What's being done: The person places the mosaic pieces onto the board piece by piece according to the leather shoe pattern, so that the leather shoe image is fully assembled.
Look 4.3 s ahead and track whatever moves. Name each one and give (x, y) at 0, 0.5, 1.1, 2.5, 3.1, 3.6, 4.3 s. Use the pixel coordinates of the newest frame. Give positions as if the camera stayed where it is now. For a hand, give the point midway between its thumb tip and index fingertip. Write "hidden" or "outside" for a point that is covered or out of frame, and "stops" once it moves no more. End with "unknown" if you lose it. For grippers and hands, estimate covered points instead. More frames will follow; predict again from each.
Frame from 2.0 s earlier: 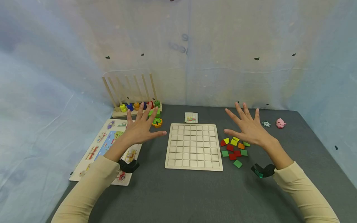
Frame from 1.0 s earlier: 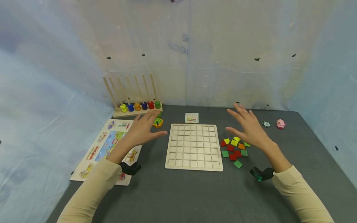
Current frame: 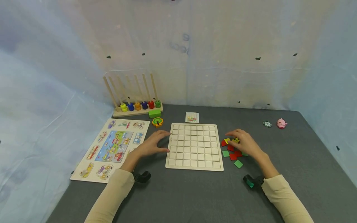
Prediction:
yellow quarter-circle tile: (227, 141) (227, 141) (227, 142) (194, 134) (180, 143) stops
left hand: (168, 142) (170, 147) (169, 149) stops
right hand: (225, 140) (226, 141) (226, 142) (192, 135) (178, 142) (177, 143) (184, 142)

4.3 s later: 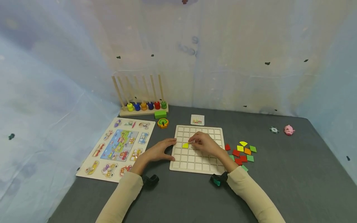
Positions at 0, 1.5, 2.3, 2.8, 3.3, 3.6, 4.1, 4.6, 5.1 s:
yellow quarter-circle tile: (243, 144) (244, 143) (205, 142) (198, 144) stops
right hand: (189, 144) (240, 143) (203, 141) (196, 144) (195, 146) (195, 146) (210, 143) (235, 147) (245, 150)

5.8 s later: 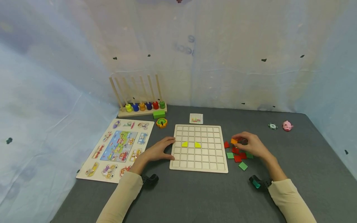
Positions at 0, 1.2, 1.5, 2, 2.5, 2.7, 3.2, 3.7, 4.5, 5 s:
orange square tile: (234, 142) (184, 150) stops
yellow square tile: (239, 146) (239, 146) (239, 146) (239, 146) (239, 146) (239, 145) (239, 145) (233, 142) (198, 148) (191, 151)
right hand: (232, 143) (183, 153) (183, 153) (185, 150) (211, 142) (221, 144) (236, 146) (230, 143) (197, 149) (190, 153)

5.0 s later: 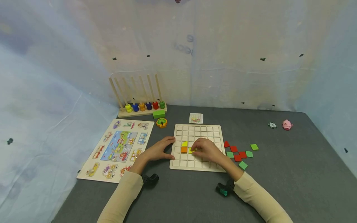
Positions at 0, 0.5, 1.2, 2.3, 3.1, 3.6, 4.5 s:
green square tile: (230, 155) (230, 155) hidden (230, 155) (204, 153) (186, 156) (184, 156)
right hand: (189, 153) (188, 153) (203, 145) (227, 156) (200, 154) (183, 158) (185, 156)

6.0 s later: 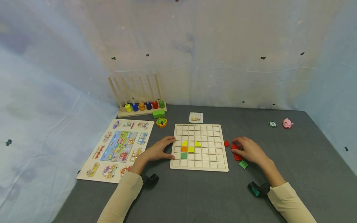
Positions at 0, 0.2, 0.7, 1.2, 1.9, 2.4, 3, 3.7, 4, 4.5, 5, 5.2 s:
red square tile: (234, 147) (232, 147) (211, 149) (193, 157) stops
red square tile: (238, 157) (238, 157) (238, 157) (238, 157) (238, 157) (238, 157) (238, 157) (229, 154) (215, 153) (199, 156) stops
right hand: (231, 147) (229, 147) (208, 151) (191, 159) (191, 158) (216, 151) (234, 158) (227, 156) (212, 155) (197, 159) (196, 160) (199, 157)

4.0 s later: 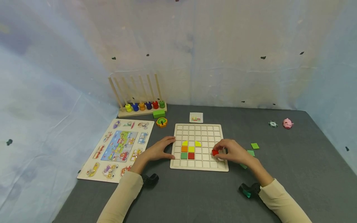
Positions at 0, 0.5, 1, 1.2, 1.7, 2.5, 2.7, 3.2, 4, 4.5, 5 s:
red square tile: (215, 153) (199, 156) stops
green square tile: (244, 166) (244, 166) (244, 166) (244, 166) (244, 166) (244, 166) (244, 164) (238, 161) (208, 156) stops
right hand: (213, 154) (197, 159) (196, 160) (199, 157) (221, 150) (241, 162) (242, 165) (235, 162) (205, 158) (205, 160) (210, 155)

